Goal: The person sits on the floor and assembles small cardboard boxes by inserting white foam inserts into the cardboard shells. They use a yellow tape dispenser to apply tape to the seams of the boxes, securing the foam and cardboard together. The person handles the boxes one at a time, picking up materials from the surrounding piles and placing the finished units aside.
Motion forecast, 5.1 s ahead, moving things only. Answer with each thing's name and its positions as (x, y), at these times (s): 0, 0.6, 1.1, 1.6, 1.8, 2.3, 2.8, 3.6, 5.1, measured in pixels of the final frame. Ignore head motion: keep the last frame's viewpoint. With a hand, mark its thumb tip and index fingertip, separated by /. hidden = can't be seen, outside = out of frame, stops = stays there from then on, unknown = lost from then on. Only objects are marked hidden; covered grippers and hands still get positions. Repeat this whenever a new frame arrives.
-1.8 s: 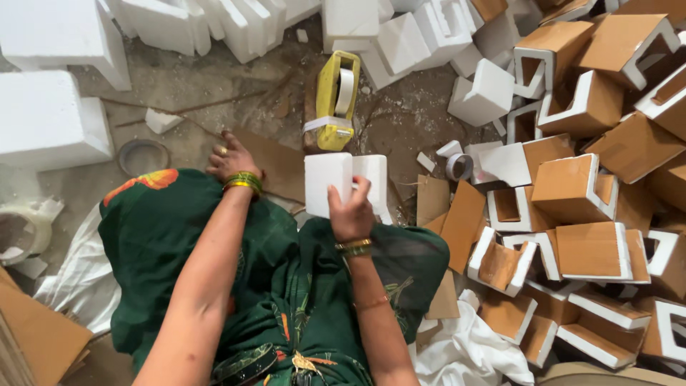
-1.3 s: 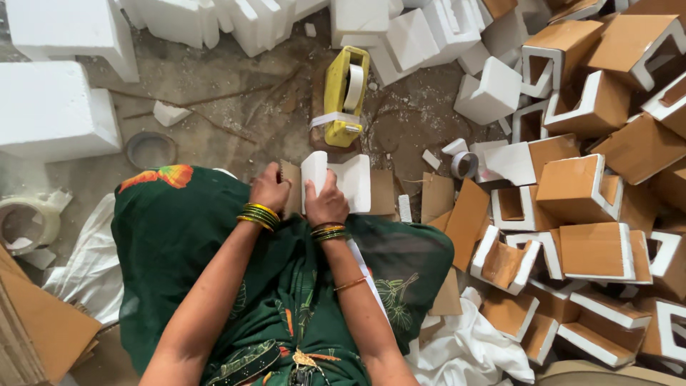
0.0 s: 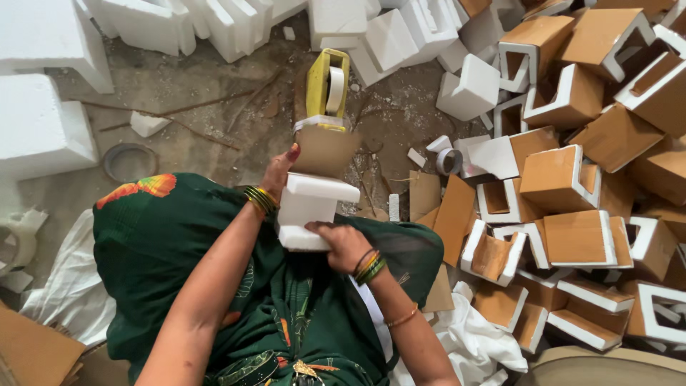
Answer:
white U-shaped foam insert: (313, 211) (322, 187) (321, 176) (325, 177) (327, 177) (328, 177) (324, 177) (320, 178) (317, 185)
large brown cardboard sheet: (322, 153) hidden hidden (317, 229) (317, 228) (318, 228) (296, 239) (312, 230) (310, 237)
brown cardboard strip: (454, 220) (454, 220) (454, 220) (462, 208) (464, 210) (391, 135) (334, 159) (330, 162) (322, 180)
cardboard-covered foam box: (493, 253) (493, 253) (493, 253) (502, 259) (500, 271) (492, 262) stops
left hand: (293, 148)/(308, 153) (319, 154)/(319, 153) (313, 154)/(306, 144) (319, 156)/(314, 144) (321, 155)/(318, 142) (320, 156)/(318, 143) (298, 150)/(305, 145) (301, 151)/(307, 150) (291, 165)/(292, 147)
right hand: (334, 249)/(309, 223) (332, 215)/(315, 199) (332, 207)/(321, 187) (436, 204)/(469, 200) (433, 220)/(461, 207) (364, 190)/(384, 159) (308, 193)/(325, 167) (295, 181)/(291, 182) (319, 178)/(342, 153)

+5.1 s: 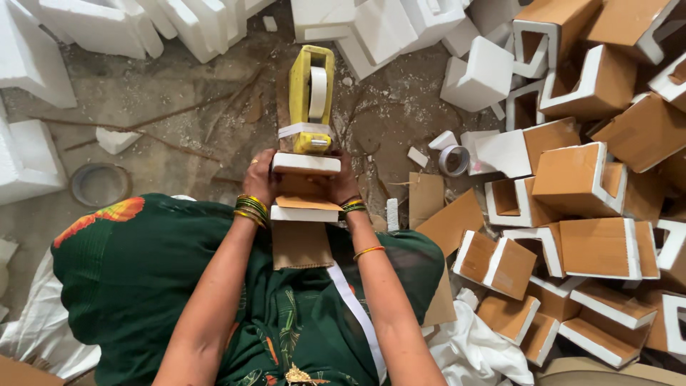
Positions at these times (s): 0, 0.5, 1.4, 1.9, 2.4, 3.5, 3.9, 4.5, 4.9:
white U-shaped foam insert: (307, 188) (305, 188) (300, 201) (298, 203) (299, 197) (323, 203) (313, 202) stops
brown cardboard strip: (305, 189) (303, 195) (305, 207) (303, 212) (310, 206) (331, 213) (311, 206) (300, 209) (295, 208)
left hand: (277, 167)/(277, 149) (280, 175)/(276, 153) (299, 182)/(309, 166) (299, 186)/(311, 166) (306, 186)/(303, 163) (317, 177)/(323, 160) (295, 182)/(302, 165) (297, 178)/(301, 161) (303, 181)/(296, 157)
right hand: (309, 179)/(333, 151) (316, 176)/(328, 155) (339, 161)/(346, 137) (320, 193)/(319, 185) (315, 193)/(323, 185) (343, 191)/(342, 168) (344, 180)/(337, 160) (313, 194)/(311, 191) (303, 187)/(307, 185)

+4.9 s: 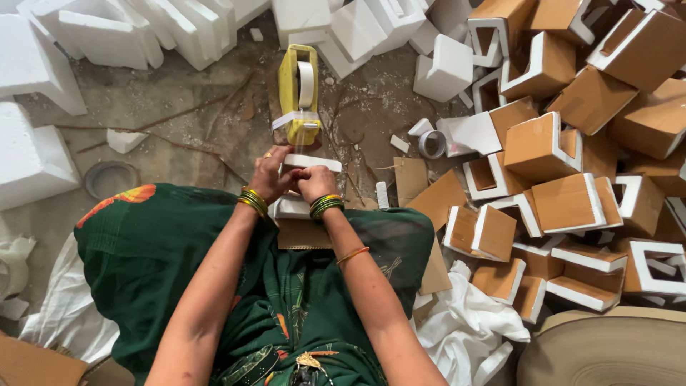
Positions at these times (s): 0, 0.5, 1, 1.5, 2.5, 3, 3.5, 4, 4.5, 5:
white U-shaped foam insert: (307, 188) (312, 193) (311, 205) (320, 186) (314, 201) (306, 198) (306, 199) (303, 201) (290, 196) (294, 198)
large brown cardboard sheet: (304, 234) (310, 240) (310, 252) (284, 212) (309, 216) (307, 211) (307, 212) (305, 216) hidden hidden
brown cardboard strip: (293, 188) (306, 191) (310, 203) (335, 181) (313, 201) (304, 200) (304, 202) (300, 203) (289, 199) (293, 200)
left hand: (297, 171)/(290, 149) (301, 177)/(295, 157) (302, 193)/(303, 168) (283, 161)/(288, 181) (298, 191)/(306, 166) (285, 193)/(274, 172) (284, 190)/(276, 182) (282, 186)/(275, 173) (289, 168)/(279, 160) (291, 170)/(281, 166)
right hand: (297, 179)/(301, 178) (302, 142)/(309, 148) (300, 160)/(311, 150) (332, 164)/(349, 160) (314, 193)/(319, 150) (308, 187)/(312, 156) (305, 191)/(307, 175) (311, 189)/(313, 180) (296, 186)/(301, 176) (299, 190)/(301, 182)

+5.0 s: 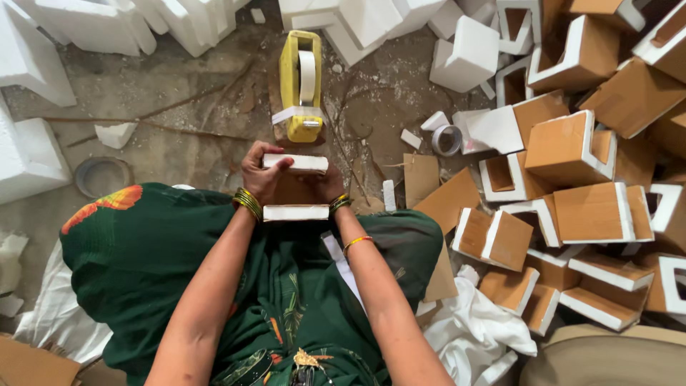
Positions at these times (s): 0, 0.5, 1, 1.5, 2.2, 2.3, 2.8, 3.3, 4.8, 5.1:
white U-shaped foam insert: (295, 188) (288, 186) (286, 183) (292, 182) (292, 180) (292, 181) (296, 184) (307, 187) stops
brown cardboard strip: (294, 190) (288, 188) (286, 185) (295, 182) (297, 183) (299, 182) (301, 186) (314, 188) (297, 181) (297, 186)
left hand: (291, 159)/(280, 155) (284, 153)/(280, 153) (287, 150)/(282, 147) (292, 163)/(300, 146) (294, 163)/(300, 143) (297, 167)/(299, 143) (302, 171)/(292, 145) (302, 168)/(300, 149) (291, 166)/(295, 145) (291, 167)/(293, 145)
right hand: (301, 178)/(304, 168) (295, 181)/(303, 157) (315, 178)/(306, 148) (326, 121)/(326, 108) (304, 181)/(304, 175) (305, 179)/(306, 173) (318, 140)/(317, 141) (328, 162)/(323, 155) (304, 186)/(312, 186) (309, 178)/(313, 178)

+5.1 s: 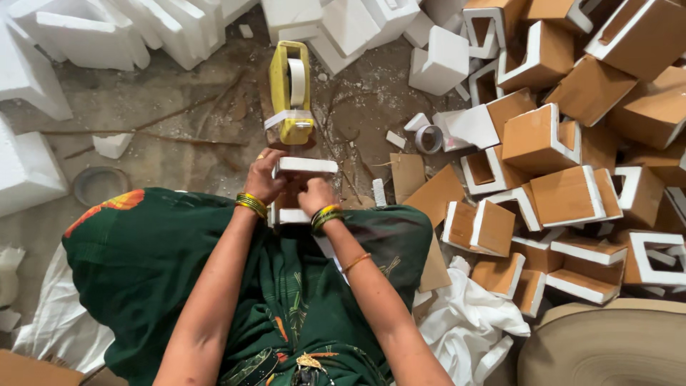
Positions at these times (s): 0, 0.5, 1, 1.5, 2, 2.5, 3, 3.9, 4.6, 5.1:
white U-shaped foam insert: (303, 191) (306, 194) (308, 197) (297, 181) (296, 168) (302, 169) (312, 174) (305, 205) (317, 222) (326, 235)
large brown cardboard sheet: hidden hidden hidden (273, 177) (262, 165) (268, 168) (274, 173) (269, 204) (327, 287) (301, 214)
brown cardboard strip: (290, 193) (303, 195) (304, 199) (297, 187) (297, 173) (303, 176) (314, 176) (310, 206) (326, 228) (338, 245)
left hand: (284, 174)/(286, 153) (295, 178)/(283, 159) (297, 184)/(292, 166) (282, 200)/(260, 191) (279, 193)/(256, 189) (287, 193)/(264, 190) (287, 196)/(269, 181) (280, 223)/(260, 208) (307, 261)/(328, 256) (297, 234)/(287, 206)
right hand: (302, 186)/(306, 186) (293, 155)/(308, 154) (317, 145)/(320, 142) (302, 107)/(308, 117) (290, 222)/(291, 215) (296, 215)/(297, 212) (353, 152)/(335, 144) (290, 173)/(285, 168) (351, 261)/(331, 230) (350, 221)/(342, 203)

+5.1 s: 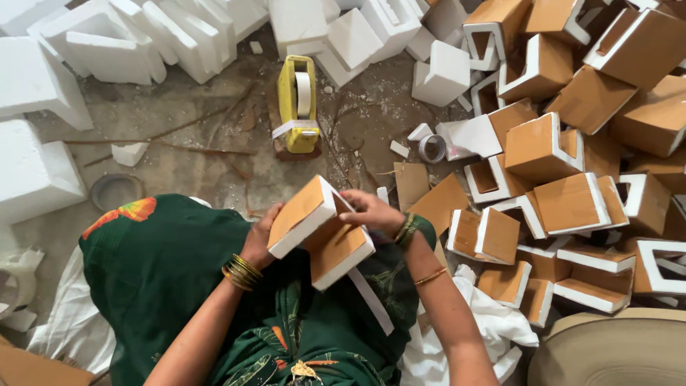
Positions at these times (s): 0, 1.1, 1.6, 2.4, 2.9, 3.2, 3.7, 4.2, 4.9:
cardboard-covered foam box: (482, 236) (454, 202) hidden hidden hidden hidden hidden hidden hidden
white U-shaped foam insert: (38, 172) (38, 172) (38, 172) (31, 119) (292, 193) (274, 189) (264, 189) (294, 196) (295, 201)
brown cardboard strip: (438, 206) (438, 206) (438, 206) (429, 144) (378, 140) (313, 171) (295, 180) (293, 181) (292, 193)
left hand: (293, 231)/(283, 205) (288, 228)/(283, 211) (270, 217)/(263, 203) (94, 187)/(70, 183) (268, 188)/(261, 174) (259, 179)/(249, 163) (276, 186)/(274, 190) (269, 195)/(262, 189) (267, 189)/(252, 183)
right hand: (344, 218)/(337, 201) (485, 198)/(498, 184) (543, 125)/(542, 130) (427, 173)/(429, 175) (392, 172)/(394, 168) (337, 185)/(337, 174) (315, 191)/(317, 189) (306, 187)/(311, 187) (313, 180)/(315, 177)

